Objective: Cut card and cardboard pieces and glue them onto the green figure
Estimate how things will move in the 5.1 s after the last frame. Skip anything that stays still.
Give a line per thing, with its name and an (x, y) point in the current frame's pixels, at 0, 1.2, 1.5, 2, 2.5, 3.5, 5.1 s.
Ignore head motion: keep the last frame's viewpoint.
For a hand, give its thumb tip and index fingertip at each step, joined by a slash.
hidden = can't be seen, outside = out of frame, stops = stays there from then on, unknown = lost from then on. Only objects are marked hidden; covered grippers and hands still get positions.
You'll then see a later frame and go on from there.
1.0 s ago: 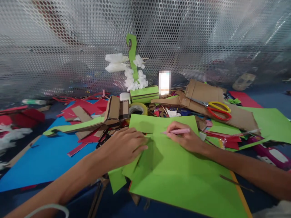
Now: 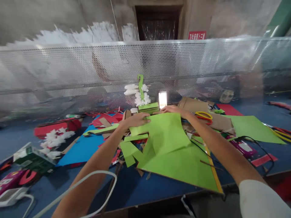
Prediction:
notched green card sheet: (164, 131) (150, 115) (151, 116) (142, 108) (126, 107) (135, 106) (136, 108)
scissors with red and yellow handles: (200, 116) (200, 116) (196, 115) (188, 113) (183, 118) (170, 132) hidden
left hand: (151, 121)/(150, 121) (147, 127)/(147, 126) (150, 129)/(149, 126) (146, 123)/(144, 121) (139, 119)/(138, 117) (144, 121)/(144, 119) (144, 122)/(145, 120)
right hand: (164, 109)/(160, 113) (181, 110)/(178, 106) (202, 119)/(197, 112) (191, 115)/(189, 107) unknown

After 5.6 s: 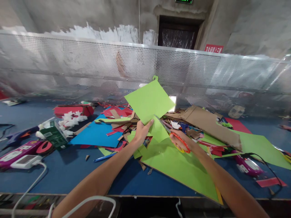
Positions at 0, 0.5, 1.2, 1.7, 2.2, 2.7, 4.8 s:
notched green card sheet: (150, 105) (148, 105) (149, 123) (149, 123) (157, 120) (167, 110) (146, 116)
scissors with red and yellow handles: (174, 136) (174, 136) (184, 126) (177, 129) (186, 127) (194, 123) (182, 135)
left hand: (154, 119)/(154, 118) (154, 120)/(153, 118) (149, 125)/(147, 120) unknown
right hand: (169, 134)/(171, 139) (167, 136)/(172, 139) (183, 120)/(178, 124) (174, 129)/(173, 128) (174, 128)/(180, 123) (183, 122)/(191, 121) (176, 138)/(178, 137)

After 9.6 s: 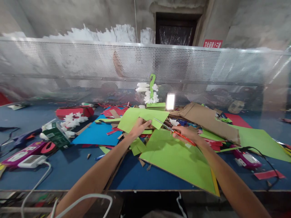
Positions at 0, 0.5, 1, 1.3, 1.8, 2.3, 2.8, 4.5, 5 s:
left hand: (153, 121)/(152, 127) (153, 121)/(152, 126) (154, 122)/(153, 128) (152, 120)/(153, 127) (152, 119)/(150, 118) (153, 119)/(152, 117) (154, 121)/(152, 121) stops

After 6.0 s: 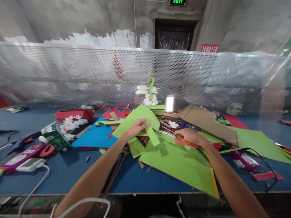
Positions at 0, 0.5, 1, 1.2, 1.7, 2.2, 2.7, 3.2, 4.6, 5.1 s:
notched green card sheet: (139, 118) (145, 121) (143, 121) (140, 118) (188, 121) (197, 123) stops
scissors with red and yellow handles: (180, 139) (181, 148) (182, 151) stops
green card strip: (152, 135) (141, 125) (145, 129) (141, 146) (141, 138) (142, 138) (139, 141) (138, 144) (158, 134) (161, 133)
green card strip: (140, 147) (140, 147) (140, 147) (140, 147) (140, 147) (140, 147) (140, 147) (138, 148) (160, 139) (162, 139)
green card strip: (134, 150) (134, 150) (134, 150) (134, 150) (134, 150) (134, 150) (134, 150) (134, 150) (139, 146) (151, 137)
left hand: (151, 124)/(150, 125) (139, 116)/(136, 116) (143, 118)/(140, 118) (150, 134)/(148, 133) (136, 131)/(136, 130) (135, 135)/(138, 132) (132, 136)/(136, 135) (132, 139)/(132, 137) (137, 143)/(143, 140) (146, 134)/(149, 132)
right hand: (172, 143)/(175, 140) (173, 142)/(171, 136) (151, 125)/(147, 124) (156, 112)/(152, 113) (200, 121)/(196, 121) (154, 129)/(152, 125) (139, 139)/(138, 134) (138, 145)/(141, 143) (165, 134)/(161, 132) (164, 134)/(161, 131)

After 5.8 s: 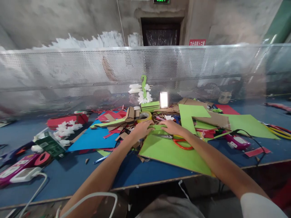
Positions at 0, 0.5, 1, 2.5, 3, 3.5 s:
left hand: (152, 128)/(153, 126) (148, 129)/(154, 124) (149, 128)/(154, 124) (146, 129)/(157, 126) (149, 125)/(153, 122) (151, 124)/(152, 121)
right hand: (161, 129)/(158, 126) (163, 127)/(159, 126) (163, 127)/(160, 126) (163, 126)/(158, 125) (164, 123)/(159, 122) (163, 120)/(161, 118)

